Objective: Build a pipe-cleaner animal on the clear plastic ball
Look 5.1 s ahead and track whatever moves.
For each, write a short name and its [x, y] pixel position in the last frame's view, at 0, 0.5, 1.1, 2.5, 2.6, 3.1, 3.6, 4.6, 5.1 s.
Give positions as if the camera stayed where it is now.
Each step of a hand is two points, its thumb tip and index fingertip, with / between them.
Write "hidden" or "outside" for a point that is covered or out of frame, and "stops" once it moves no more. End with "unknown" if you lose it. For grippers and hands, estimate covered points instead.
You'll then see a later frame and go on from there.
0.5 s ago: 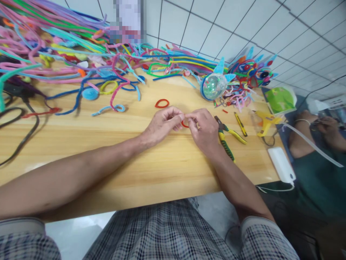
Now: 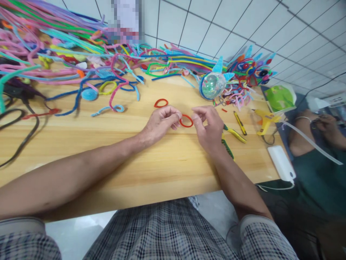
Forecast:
red pipe-cleaner loop: [186, 121] [185, 118] [187, 119] [187, 117] [186, 114] [186, 115] [188, 114] [187, 114] [186, 121]
right hand: [193, 114]/[190, 112] [188, 116]/[188, 121] [191, 117]/[189, 120] [195, 113]/[192, 116] [196, 112]/[192, 115] [191, 114]/[191, 113] [185, 119]/[183, 119] [187, 119]/[186, 109] [194, 115]/[190, 108]

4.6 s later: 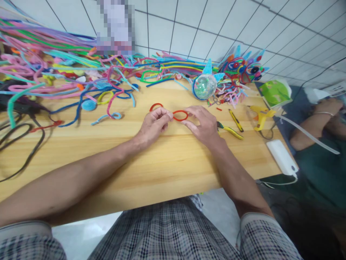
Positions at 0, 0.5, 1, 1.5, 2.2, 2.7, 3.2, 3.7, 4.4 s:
red pipe-cleaner loop: [180, 116] [180, 123] [175, 112] [178, 118] [178, 119] [178, 119] [179, 121] [180, 121] [178, 117]
left hand: [174, 115]/[170, 119] [174, 123]/[173, 127] [170, 111]/[164, 117] [175, 115]/[168, 121] [173, 117]/[169, 122] [173, 118]/[170, 123] [174, 118]/[170, 124] [177, 119]/[171, 125] [173, 116]/[168, 120]
right hand: [181, 120]/[179, 111] [188, 116]/[184, 110] [178, 125]/[181, 107] [178, 124]/[175, 113] [178, 125]/[176, 110] [179, 125]/[174, 114] [185, 117]/[182, 120] [183, 118]/[184, 124] [182, 120]/[183, 114]

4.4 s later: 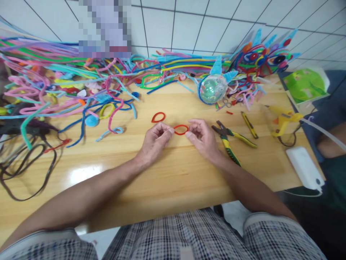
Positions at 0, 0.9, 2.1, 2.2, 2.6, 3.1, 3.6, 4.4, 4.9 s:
red pipe-cleaner loop: [181, 130] [180, 129] [184, 132] [184, 132] [183, 132] [183, 131] [183, 131] [181, 136] [191, 133]
left hand: [175, 130]/[170, 134] [175, 130]/[170, 134] [180, 134]/[176, 136] [182, 136]/[177, 136] [178, 132]/[172, 138] [180, 136]/[174, 140] [182, 137]/[176, 139] [180, 139]/[179, 130] [171, 133]/[173, 132]
right hand: [185, 132]/[187, 124] [186, 136]/[184, 131] [184, 136]/[179, 125] [184, 135]/[179, 124] [183, 137]/[181, 126] [188, 129]/[185, 130] [186, 130]/[185, 132] [182, 135]/[179, 136] [215, 121]/[219, 136]

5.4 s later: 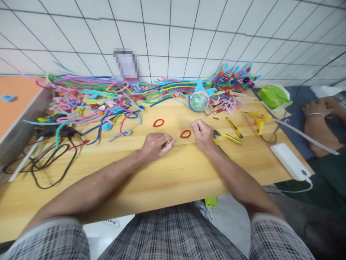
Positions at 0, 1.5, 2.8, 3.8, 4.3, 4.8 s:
red pipe-cleaner loop: [185, 134] [183, 132] [182, 129] [179, 126] [179, 128] [178, 129]
red pipe-cleaner loop: [158, 123] [173, 126] [180, 129] [178, 125] [178, 127] [178, 129]
left hand: [173, 140]/[171, 144] [172, 128]/[167, 129] [179, 135]/[175, 135] [174, 132]/[178, 130] [175, 136]/[178, 133] [173, 135]/[176, 134]
right hand: [192, 123]/[192, 129] [185, 128]/[176, 122] [180, 130]/[179, 121] [178, 124]/[180, 129] [178, 129]/[180, 129] [181, 123]/[183, 128]

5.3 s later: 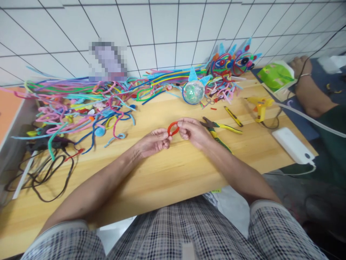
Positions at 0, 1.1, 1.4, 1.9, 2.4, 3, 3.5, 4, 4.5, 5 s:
red pipe-cleaner loop: [173, 129] [173, 129] [173, 128] [174, 128] [174, 128] [173, 127] [170, 125] [164, 121] stops
left hand: [168, 135]/[169, 134] [169, 136]/[170, 134] [169, 133]/[171, 133] [170, 132]/[168, 132] [170, 132]/[169, 133] [170, 132]/[169, 131] [168, 127]/[165, 128] [151, 121]/[152, 122] [161, 126]/[162, 120] [167, 136]/[175, 136]
right hand: [175, 124]/[178, 127] [175, 122]/[174, 130] [175, 122]/[175, 130] [175, 122]/[176, 129] [175, 122]/[176, 129] [175, 121]/[176, 129] [179, 121]/[174, 121] [178, 126]/[175, 122] [175, 126]/[174, 132] [180, 132]/[179, 131]

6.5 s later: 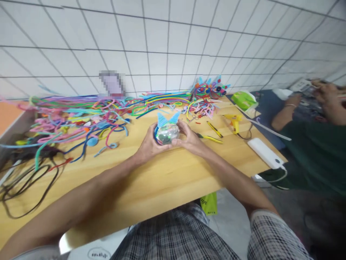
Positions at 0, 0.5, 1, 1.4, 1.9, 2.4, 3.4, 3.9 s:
clear plastic ball with blue ears: [167, 133] [165, 137] [167, 139] [163, 134] [165, 136] [171, 140] [158, 129] [158, 128]
yellow hot glue gun: [234, 120] [230, 115] [225, 109] [220, 103] [189, 121] [198, 117] [182, 136] [176, 139]
left hand: [172, 146]/[160, 123] [171, 150]/[160, 127] [171, 152]/[163, 128] [169, 147]/[156, 125] [170, 149]/[159, 126] [175, 153]/[167, 131] [166, 140]/[152, 121] [166, 139]/[151, 120]

